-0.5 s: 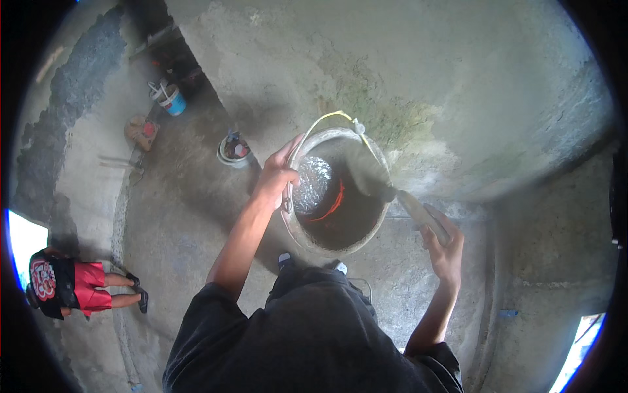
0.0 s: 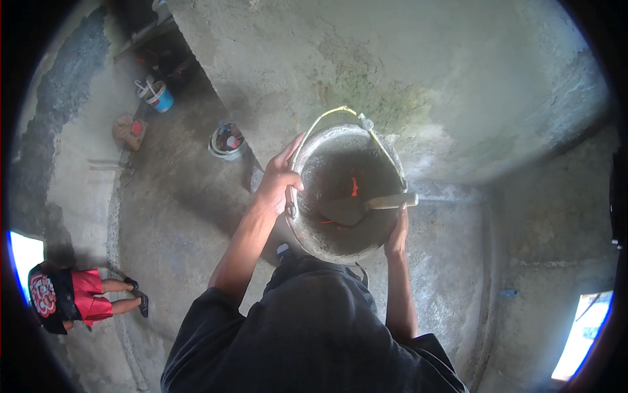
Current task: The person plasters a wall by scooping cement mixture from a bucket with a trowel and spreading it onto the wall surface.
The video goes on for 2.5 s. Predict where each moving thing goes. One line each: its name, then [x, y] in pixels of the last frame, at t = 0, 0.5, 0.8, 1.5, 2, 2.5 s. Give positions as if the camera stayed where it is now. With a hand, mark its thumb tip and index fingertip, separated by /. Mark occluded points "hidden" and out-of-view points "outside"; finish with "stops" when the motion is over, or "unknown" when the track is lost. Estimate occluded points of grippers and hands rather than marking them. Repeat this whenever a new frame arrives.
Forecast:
cement-coated bucket with yellow handle: [345, 195] [360, 197] [369, 199] [376, 210] [366, 211] [369, 215]
trowel with wooden handle: [371, 205] [394, 211] [402, 210] [409, 215] [398, 216] [400, 218]
left hand: [299, 185]/[304, 138] [315, 186]/[314, 136] [330, 185]/[314, 144] [338, 210]/[335, 187] [325, 213]/[323, 195] [329, 218]/[327, 197]
right hand: [405, 206]/[400, 196] [418, 202]/[418, 199] [416, 205]/[418, 206] [419, 211]/[421, 213] [406, 208]/[408, 213] [410, 209]/[411, 212]

